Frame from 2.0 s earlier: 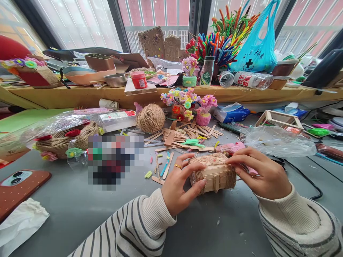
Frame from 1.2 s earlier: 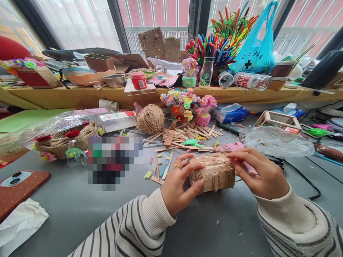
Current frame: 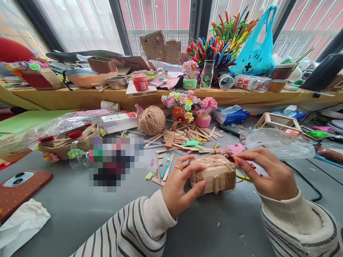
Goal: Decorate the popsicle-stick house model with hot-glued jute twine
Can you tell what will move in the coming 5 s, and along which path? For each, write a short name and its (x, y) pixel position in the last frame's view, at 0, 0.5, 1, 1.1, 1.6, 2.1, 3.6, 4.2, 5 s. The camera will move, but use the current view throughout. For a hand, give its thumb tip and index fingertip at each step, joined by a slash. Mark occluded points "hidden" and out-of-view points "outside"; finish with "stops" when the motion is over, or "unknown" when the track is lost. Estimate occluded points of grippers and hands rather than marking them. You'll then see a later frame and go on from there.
left hand: (203, 183)/(205, 170) (204, 183)/(205, 170) (203, 183)/(205, 169) (203, 183)/(205, 168) (203, 183)/(206, 169) (203, 182)/(206, 168) (204, 183)/(204, 162) stops
right hand: (239, 160)/(234, 158) (235, 172)/(223, 164) (234, 171)/(223, 164) (234, 171)/(223, 164) (233, 171)/(223, 163) (234, 171)/(224, 161) (223, 183)/(212, 166) (220, 184)/(209, 167) (221, 182)/(211, 164)

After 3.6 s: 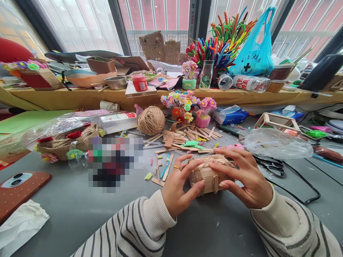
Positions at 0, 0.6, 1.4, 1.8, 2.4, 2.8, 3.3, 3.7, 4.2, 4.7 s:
popsicle-stick house model with twine: (212, 175) (212, 175) (212, 175) (212, 175) (213, 175) (212, 175) (212, 174) (200, 156) (201, 152) (202, 156)
left hand: (203, 183)/(203, 163) (203, 183)/(204, 163) (203, 183)/(203, 162) (202, 183)/(203, 162) (202, 182)/(202, 162) (206, 185)/(192, 159) (205, 177)/(195, 163) (183, 157)/(189, 151) (198, 176)/(180, 148) (199, 177)/(182, 150)
right hand: (222, 183)/(212, 166) (219, 184)/(209, 167) (221, 182)/(210, 164) (223, 179)/(213, 162) (231, 171)/(221, 164) (232, 170)/(222, 164) (244, 156)/(244, 155) (259, 149)/(255, 155) (225, 170)/(223, 171) (230, 178)/(230, 180)

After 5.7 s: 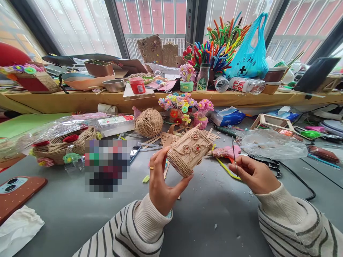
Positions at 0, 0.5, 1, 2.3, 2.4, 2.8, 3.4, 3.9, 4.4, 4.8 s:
popsicle-stick house model with twine: (190, 151) (195, 154) (197, 155) (198, 159) stops
small silver scissors: (235, 160) (230, 178) stops
left hand: (188, 173)/(170, 149) (192, 177)/(174, 150) (192, 178)/(175, 151) (195, 180)/(183, 154) stops
right hand: (227, 165)/(238, 174) (231, 191)/(234, 192) (231, 187)/(238, 189) (225, 192)/(245, 188) (223, 191)/(245, 188) (222, 187)/(244, 186) (222, 190)/(243, 187) (219, 187)/(244, 186) (219, 185)/(245, 186) (220, 189)/(243, 188)

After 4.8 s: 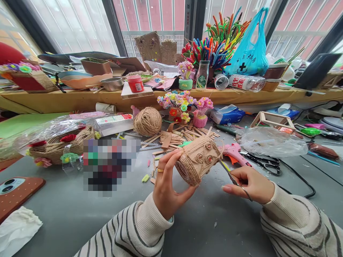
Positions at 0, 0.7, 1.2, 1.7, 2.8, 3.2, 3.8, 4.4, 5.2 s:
popsicle-stick house model with twine: (197, 158) (199, 161) (200, 162) (199, 162) (207, 168) (208, 168) (206, 168) (206, 166) (196, 157)
small silver scissors: (232, 177) (234, 177) (233, 178) (234, 177) (261, 154) (253, 156) (250, 160) (253, 159) (230, 179)
left hand: (195, 180)/(182, 154) (192, 178)/(185, 156) (193, 180)/(190, 159) (193, 180)/(189, 157) (198, 187)/(188, 155) (198, 186)/(188, 156) (197, 183)/(186, 155) (198, 183)/(186, 155) (193, 178)/(179, 152)
right hand: (219, 187)/(243, 186) (222, 183)/(246, 183) (221, 191)/(244, 187) (220, 185)/(246, 183) (236, 158)/(235, 158) (230, 163)/(228, 161) (229, 163)/(226, 162) (230, 161)/(230, 162) (234, 195)/(235, 202)

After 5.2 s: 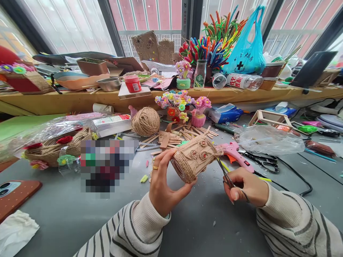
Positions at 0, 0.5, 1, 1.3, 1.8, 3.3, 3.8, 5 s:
popsicle-stick house model with twine: (193, 157) (194, 157) (195, 159) (195, 159) (194, 159) (179, 149) (176, 148) (175, 146)
small silver scissors: (228, 178) (228, 177) (226, 176) (227, 175) (226, 176) (220, 172) (221, 175) (212, 183)
left hand: (191, 178)/(177, 152) (191, 178)/(178, 152) (192, 180)/(180, 152) (193, 181)/(181, 153) (192, 180)/(179, 153) (169, 152)/(169, 146) (165, 151)/(167, 147) (163, 150)/(166, 149)
right hand: (231, 194)/(233, 201) (229, 192)/(232, 199) (227, 191)/(233, 199) (225, 190)/(233, 198) (218, 186)/(236, 194) (212, 179)/(223, 183) (217, 179)/(218, 182) (228, 161)/(227, 162)

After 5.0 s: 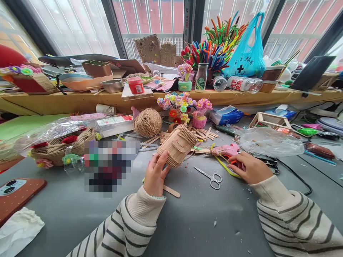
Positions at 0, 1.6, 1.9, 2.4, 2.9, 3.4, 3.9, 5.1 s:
popsicle-stick house model with twine: (177, 146) (205, 167) (201, 166) (176, 145) (210, 171) (211, 173) (211, 174) (179, 148)
left hand: (166, 150)/(168, 149) (198, 181)/(186, 157) (186, 164)/(188, 157) (157, 150)/(164, 140) (202, 195)/(191, 159) (203, 196)/(192, 160) (204, 196)/(192, 160) (165, 152)/(168, 143)
right hand: (229, 162)/(228, 163) (256, 146)/(255, 149) (278, 140)/(279, 145) (323, 142)/(322, 142) unknown

